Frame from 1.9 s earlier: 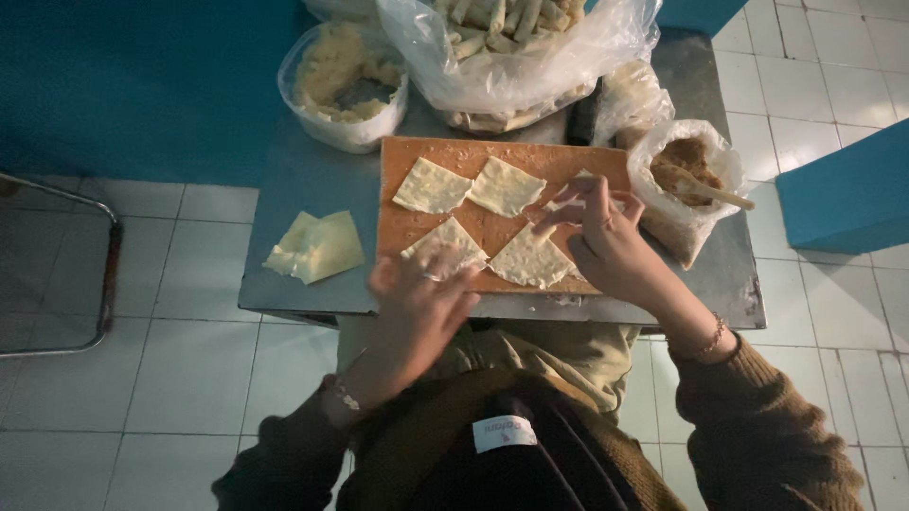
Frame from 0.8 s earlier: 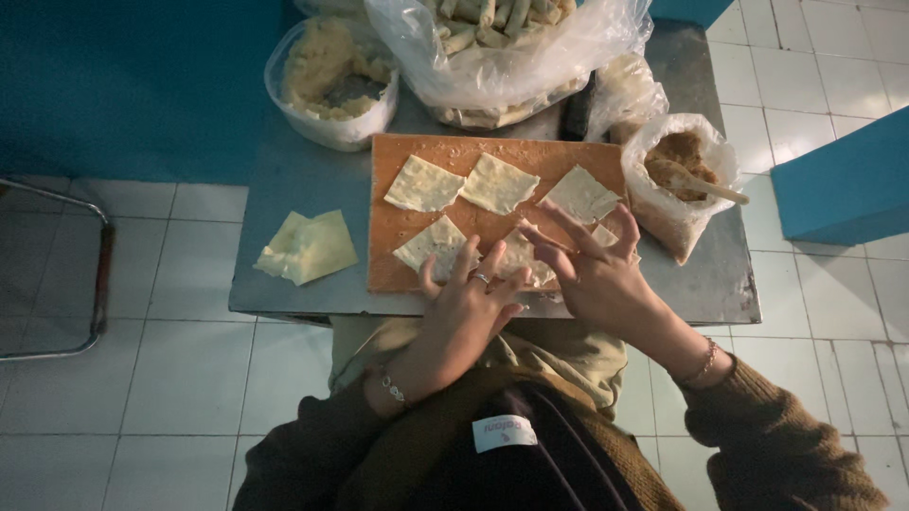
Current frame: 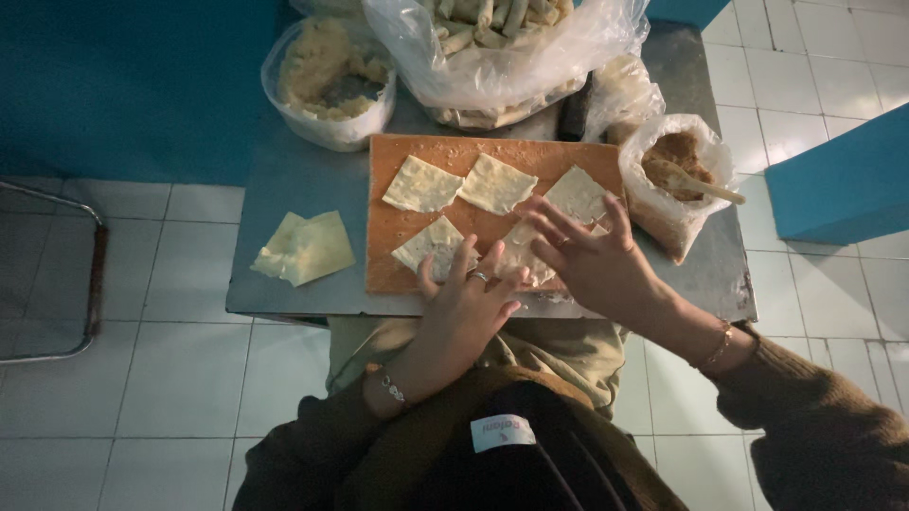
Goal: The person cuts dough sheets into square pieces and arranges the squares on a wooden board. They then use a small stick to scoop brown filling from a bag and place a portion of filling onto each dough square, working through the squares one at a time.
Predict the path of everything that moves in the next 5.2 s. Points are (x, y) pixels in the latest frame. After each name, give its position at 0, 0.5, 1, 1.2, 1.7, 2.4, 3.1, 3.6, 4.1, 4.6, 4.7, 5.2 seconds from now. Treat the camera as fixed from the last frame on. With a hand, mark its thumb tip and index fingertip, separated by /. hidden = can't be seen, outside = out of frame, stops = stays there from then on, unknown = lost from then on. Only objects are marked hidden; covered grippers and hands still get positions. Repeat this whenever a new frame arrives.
left hand: (513, 305)/(524, 267) (562, 311)/(575, 268) (580, 313)/(594, 272) (577, 311)/(592, 269) (574, 306)/(589, 272) (535, 332)/(538, 305) (434, 286)/(432, 268) (436, 283)/(434, 264) stops
right hand: (542, 270)/(540, 237) (650, 284)/(657, 201) (620, 278)/(608, 238) (644, 271)/(619, 233) (623, 282)/(603, 274) (601, 256)/(577, 207) (465, 295)/(430, 262) (480, 274)/(473, 236) (384, 157)/(349, 121) (417, 161)/(398, 108) (439, 164)/(413, 114) (480, 186)/(463, 138)

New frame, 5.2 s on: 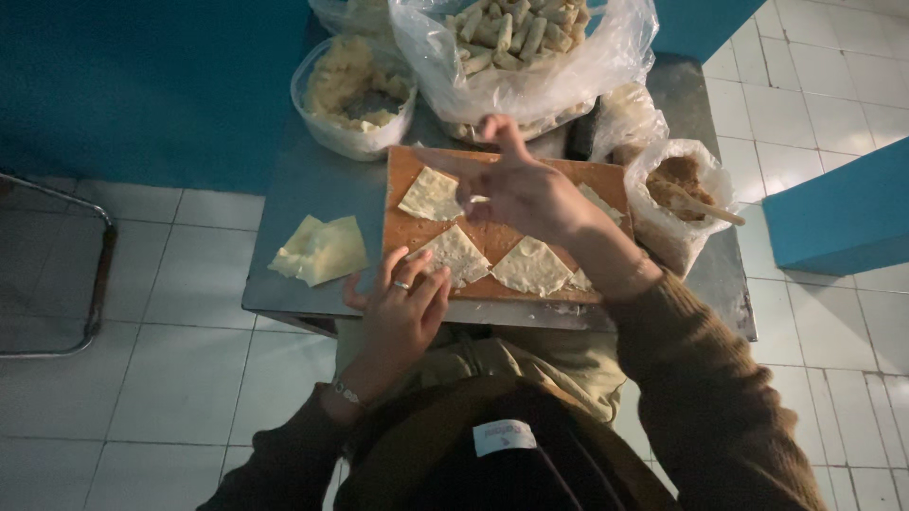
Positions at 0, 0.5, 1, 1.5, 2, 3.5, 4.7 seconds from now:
left hand: (446, 289)/(445, 271) (447, 289)/(445, 271) (444, 288)/(446, 272) (447, 289)/(445, 273) (444, 290)/(445, 272) (442, 291)/(443, 273) (425, 294)/(430, 269)
right hand: (491, 198)/(477, 152) (408, 183)/(379, 149) (463, 188)/(461, 140) (406, 166)/(405, 118) (440, 187)/(438, 131) (658, 189)/(664, 178) (727, 213)/(729, 224)

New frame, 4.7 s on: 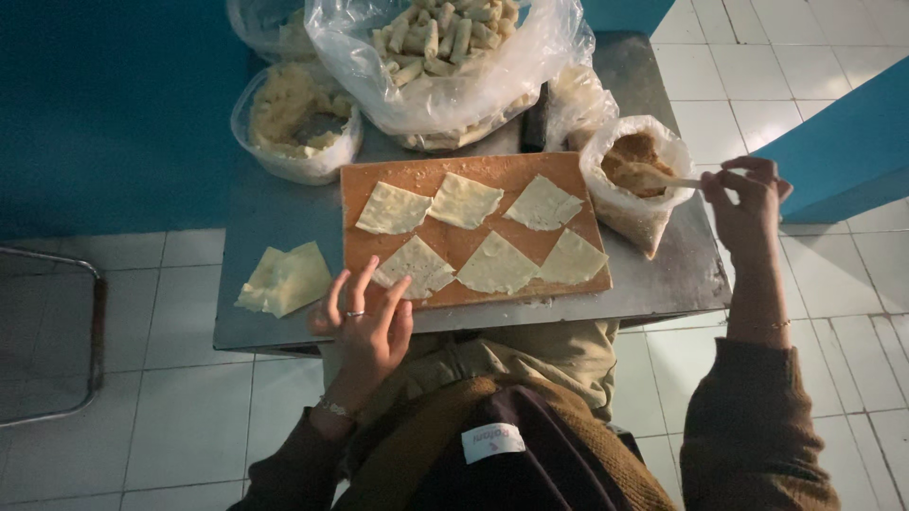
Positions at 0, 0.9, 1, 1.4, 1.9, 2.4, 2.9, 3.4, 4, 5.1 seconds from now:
small pale plastic spoon: (673, 182) (550, 251) (543, 252) (533, 257) (534, 255) (531, 258) (595, 250) (610, 257) (611, 252) (579, 206)
left hand: (408, 305)/(409, 280) (476, 297)/(484, 269) (484, 298)/(495, 267) (484, 294)/(493, 263) (483, 297)/(493, 270) (486, 300)/(498, 273) (531, 299)/(539, 264) (566, 286)/(570, 262) (563, 296)/(571, 266) (528, 232)/(525, 200)
right hand: (700, 180)/(704, 190) (589, 248)/(588, 241) (582, 250)/(583, 244) (570, 256)/(575, 251) (573, 254)/(580, 249) (570, 262)/(579, 255) (632, 252)/(636, 246) (650, 265)/(659, 265) (652, 260)/(658, 259) (608, 226)/(621, 221)

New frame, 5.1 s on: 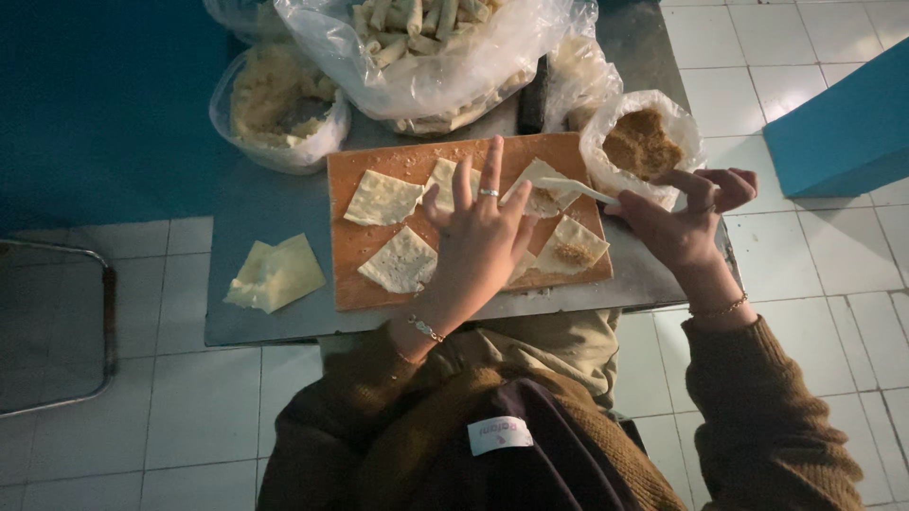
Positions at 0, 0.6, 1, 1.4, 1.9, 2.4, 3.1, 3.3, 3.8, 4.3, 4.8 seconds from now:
small pale plastic spoon: (582, 189) (663, 137) (660, 165) (687, 153) (552, 156) (505, 168) (463, 161) (427, 175) (421, 177) (429, 171) (659, 118)
left hand: (528, 218)/(524, 184) (460, 168)/(453, 129) (453, 169)/(445, 141) (428, 181)/(422, 157) (437, 206)/(444, 183) (438, 202)/(454, 184) (386, 220)/(400, 192) (380, 229)/(392, 199) (377, 227)/(389, 203) (379, 226)/(387, 200) (380, 215)/(382, 197)
right hand: (612, 209)/(626, 204) (708, 166)/(714, 172) (682, 164)/(690, 171) (733, 154)/(732, 166) (587, 155)/(590, 151) (531, 159)/(545, 155) (492, 150)/(507, 148) (458, 165)/(470, 160) (446, 171)/(458, 164) (461, 168)/(472, 160) (710, 130)/(715, 127)

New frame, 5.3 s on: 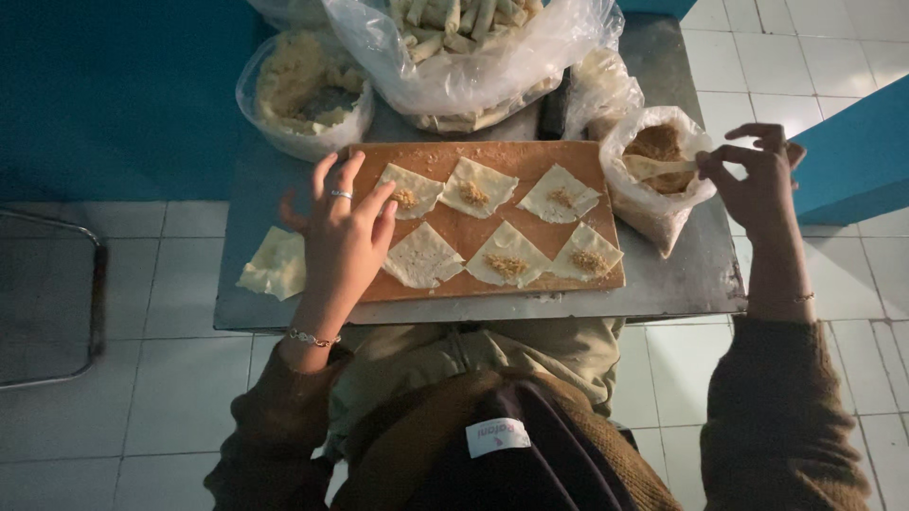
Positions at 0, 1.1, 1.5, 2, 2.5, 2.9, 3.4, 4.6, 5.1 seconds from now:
small pale plastic spoon: (675, 168) (468, 245) (455, 264) (452, 267) (693, 173) (673, 185) stops
left hand: (392, 209)/(391, 193) (389, 244)/(381, 246) (395, 249)/(387, 252) (397, 245)/(396, 239) (386, 266)/(375, 265) (478, 274)/(467, 261) (469, 286)/(481, 253) (483, 275)/(500, 229) (501, 273)/(524, 232)
right hand: (697, 166)/(705, 170) (508, 242)/(513, 234) (499, 286)/(497, 275) (487, 294)/(491, 280) (730, 213)/(731, 221) (554, 283)/(563, 265) (537, 272)/(545, 256) (526, 271)/(542, 233) (528, 268)/(542, 235)

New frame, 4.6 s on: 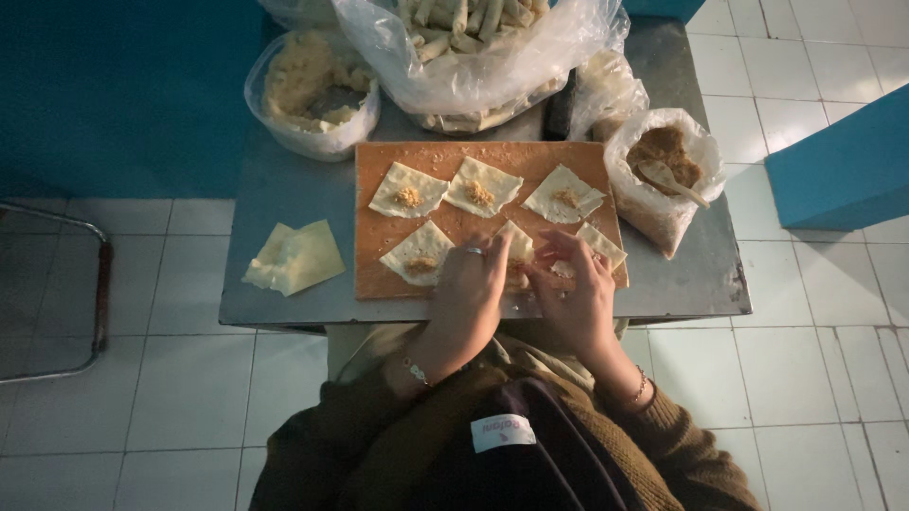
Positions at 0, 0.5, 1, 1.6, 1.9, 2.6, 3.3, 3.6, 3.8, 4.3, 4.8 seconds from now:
left hand: (486, 274)/(504, 229) (504, 272)/(527, 232) (501, 278)/(522, 241) (513, 279)/(529, 251) (507, 265)/(517, 234) (495, 264)/(501, 256) (486, 266)/(502, 257) (485, 284)/(486, 281) (489, 273)/(494, 267) (493, 268)/(508, 251) (493, 270)/(503, 255)
right hand: (529, 271)/(546, 233) (531, 268)/(546, 235) (533, 274)/(550, 246) (533, 291)/(549, 239) (530, 270)/(539, 245) (527, 262)/(522, 252) (527, 262)/(522, 252) (529, 265)/(520, 254) (531, 270)/(519, 255) (524, 272)/(523, 256) (524, 273)/(523, 255)

